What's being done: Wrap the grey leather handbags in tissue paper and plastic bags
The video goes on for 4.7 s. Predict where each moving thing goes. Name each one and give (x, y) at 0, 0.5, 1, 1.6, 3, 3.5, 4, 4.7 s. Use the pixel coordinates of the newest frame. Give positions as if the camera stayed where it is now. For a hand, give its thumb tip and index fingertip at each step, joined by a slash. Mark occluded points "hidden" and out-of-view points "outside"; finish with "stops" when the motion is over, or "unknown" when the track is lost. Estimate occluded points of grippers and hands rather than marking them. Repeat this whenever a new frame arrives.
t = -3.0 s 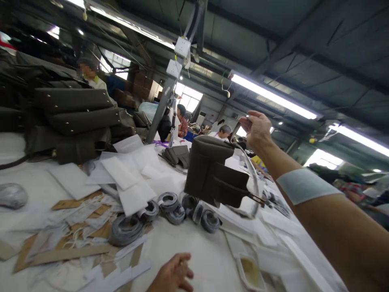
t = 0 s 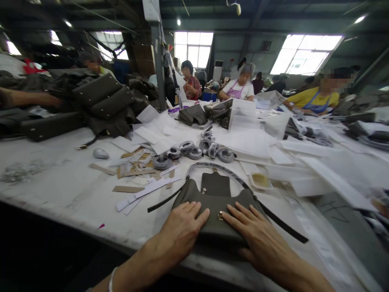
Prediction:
white tissue sheet: hidden hidden hidden hidden (164, 127) (169, 112) (195, 145) (226, 215)
left hand: (200, 234)/(209, 212) (219, 229)/(218, 214) (220, 253)/(228, 233) (193, 235)/(203, 225) (179, 137)/(177, 135) (162, 109)/(162, 111) (192, 137)/(194, 136) (214, 252)/(215, 211)
right hand: (243, 252)/(220, 215) (255, 238)/(230, 220) (228, 242)/(220, 213) (210, 242)/(201, 217) unknown

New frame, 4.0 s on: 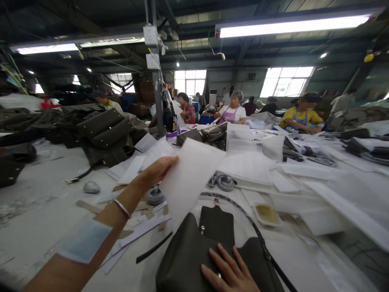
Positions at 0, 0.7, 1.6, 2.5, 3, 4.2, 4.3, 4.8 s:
white tissue sheet: (190, 177) outside (163, 214) outside hidden (209, 279) (207, 276) (227, 281)
left hand: (186, 169)/(188, 166) outside/(215, 266) (156, 210)/(166, 199) (257, 265)/(246, 280) unknown
right hand: outside/(200, 270) outside/(203, 269) outside/(203, 269) outside/(216, 279) outside/(223, 286) (233, 274)/(221, 265) (214, 256)/(210, 245) (217, 256)/(217, 243)

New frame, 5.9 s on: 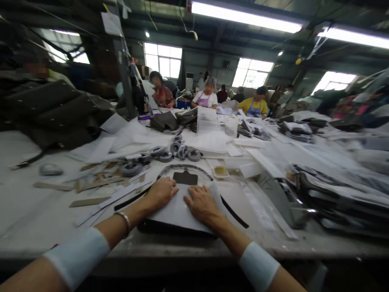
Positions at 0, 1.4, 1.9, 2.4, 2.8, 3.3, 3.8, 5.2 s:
grey leather handbag: (185, 180) (184, 183) (179, 195) (181, 194) (179, 196) (179, 199) (183, 193) (183, 193)
white tissue sheet: (179, 208) (183, 209) (166, 200) stops
left hand: (176, 188)/(175, 190) (180, 190)/(175, 190) (171, 189)/(171, 185) (177, 207)/(185, 205) (180, 211)/(186, 211) (185, 241)/(188, 216) (184, 238)/(185, 219) (186, 221)/(194, 213)
right hand: (185, 196)/(187, 191) (189, 184)/(198, 170) (185, 189)/(189, 195) (184, 195)/(190, 194) (184, 197)/(190, 195) (185, 195)/(188, 196) (182, 213)/(175, 213) (242, 173)/(245, 163)

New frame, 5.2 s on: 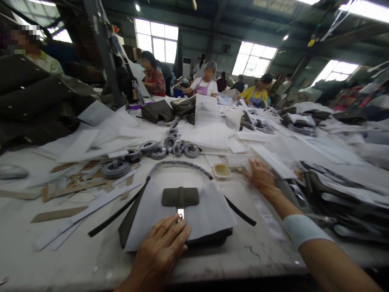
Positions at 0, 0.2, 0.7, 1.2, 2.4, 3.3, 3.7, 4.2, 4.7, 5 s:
white foam strip: (243, 161) (241, 163) (184, 212) (176, 213) (189, 227) (182, 227) (181, 223) (184, 220) (180, 224) (179, 231)
white foam tube: hidden hidden hidden hidden hidden hidden outside (210, 246) (138, 262) (129, 268)
left hand: (182, 241)/(192, 229) (183, 242)/(191, 229) (185, 244)/(191, 231) (185, 244)/(191, 231) (189, 243)/(194, 215) (191, 246)/(195, 215) (185, 237)/(195, 214) (187, 237)/(198, 218) (184, 236)/(199, 219) (187, 242)/(201, 227)
right hand: (246, 172)/(249, 161) (260, 164)/(257, 161) (212, 216)/(211, 216) (199, 227)/(188, 213) (208, 242)/(198, 229) (303, 266)/(306, 267) outside (202, 245)/(204, 240) (192, 245)/(190, 255) (207, 267)/(197, 245)

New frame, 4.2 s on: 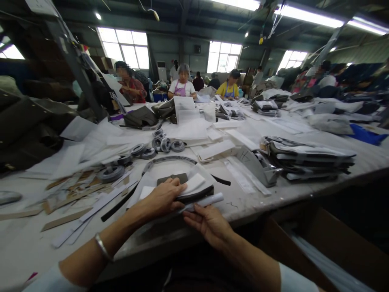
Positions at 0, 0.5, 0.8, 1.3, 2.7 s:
white foam strip: (175, 189) (175, 196) (173, 197) (173, 199) (182, 208)
white foam tube: (198, 204) (146, 230) (140, 233) stops
left hand: (180, 203)/(188, 190) (179, 206)/(189, 192) (182, 209)/(191, 196) (193, 208)/(193, 193) (207, 207)/(203, 202)
right hand: (191, 203)/(194, 203) (186, 209)/(186, 218) (195, 213)/(186, 202) (203, 202)/(190, 193) (120, 194)/(122, 195)

